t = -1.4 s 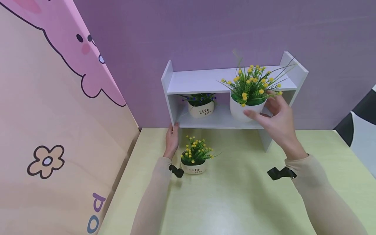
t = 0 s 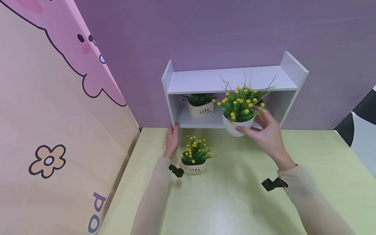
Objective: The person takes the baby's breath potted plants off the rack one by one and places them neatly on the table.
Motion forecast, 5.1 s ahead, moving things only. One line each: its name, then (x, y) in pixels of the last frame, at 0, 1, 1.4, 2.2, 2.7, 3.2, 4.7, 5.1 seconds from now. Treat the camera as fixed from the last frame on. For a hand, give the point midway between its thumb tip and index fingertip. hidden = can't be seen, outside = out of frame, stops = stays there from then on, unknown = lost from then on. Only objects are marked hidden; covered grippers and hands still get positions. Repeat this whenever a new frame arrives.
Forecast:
yellow flowers in round white pot: (239, 116) (234, 128) (233, 132) (232, 140) (231, 144) (229, 147) (225, 154) (225, 155)
right hand: (248, 118) (243, 128) (242, 133) (240, 141) (240, 145) (239, 148) (235, 155) (234, 156)

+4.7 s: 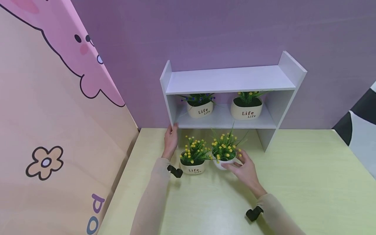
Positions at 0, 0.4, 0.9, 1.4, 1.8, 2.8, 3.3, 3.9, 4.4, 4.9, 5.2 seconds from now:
right hand: (234, 155) (233, 156) (234, 158) (233, 159) (233, 157) (237, 149) (238, 144) (236, 135) (232, 127) (229, 120) (229, 115)

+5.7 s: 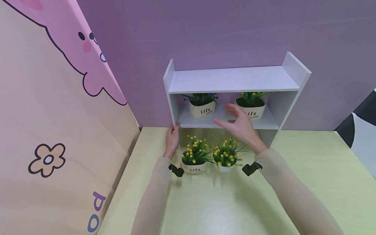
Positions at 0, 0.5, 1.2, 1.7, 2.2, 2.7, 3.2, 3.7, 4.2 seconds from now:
blue flowers in cream oval pot: (202, 104) (202, 104) (202, 104) (203, 104) (203, 105) (206, 104) (208, 106) (208, 106) (209, 109)
right hand: (226, 112) (220, 111) (217, 107) (216, 106) (216, 105) (216, 107) (219, 105) (219, 105) (219, 109)

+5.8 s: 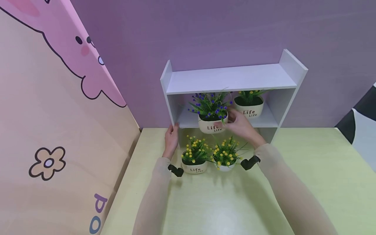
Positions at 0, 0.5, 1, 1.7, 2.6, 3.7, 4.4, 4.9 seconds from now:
blue flowers in cream oval pot: (212, 116) (214, 119) (220, 122) (228, 124) (240, 123) (253, 124) (261, 126) (263, 128)
right hand: (226, 114) (230, 117) (234, 120) (241, 121) (252, 121) (266, 123) (272, 124) (275, 127)

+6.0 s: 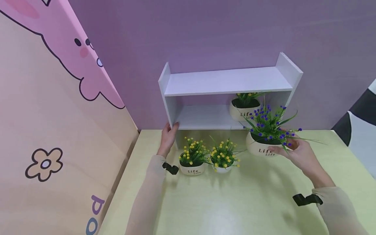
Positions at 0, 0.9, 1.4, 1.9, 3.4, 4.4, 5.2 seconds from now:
blue flowers in cream oval pot: (266, 135) (266, 145) (265, 150) (262, 155) (255, 161) stops
right hand: (277, 137) (278, 147) (277, 151) (275, 157) (266, 159) (267, 160) (273, 158)

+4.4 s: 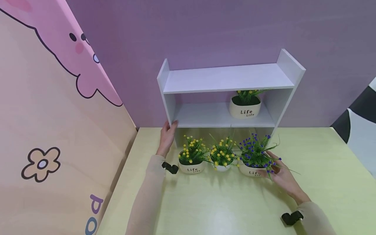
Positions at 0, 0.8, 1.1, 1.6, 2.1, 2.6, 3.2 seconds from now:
right hand: (267, 158) (273, 156) (277, 152) (282, 144) (282, 139) (277, 130) (270, 115)

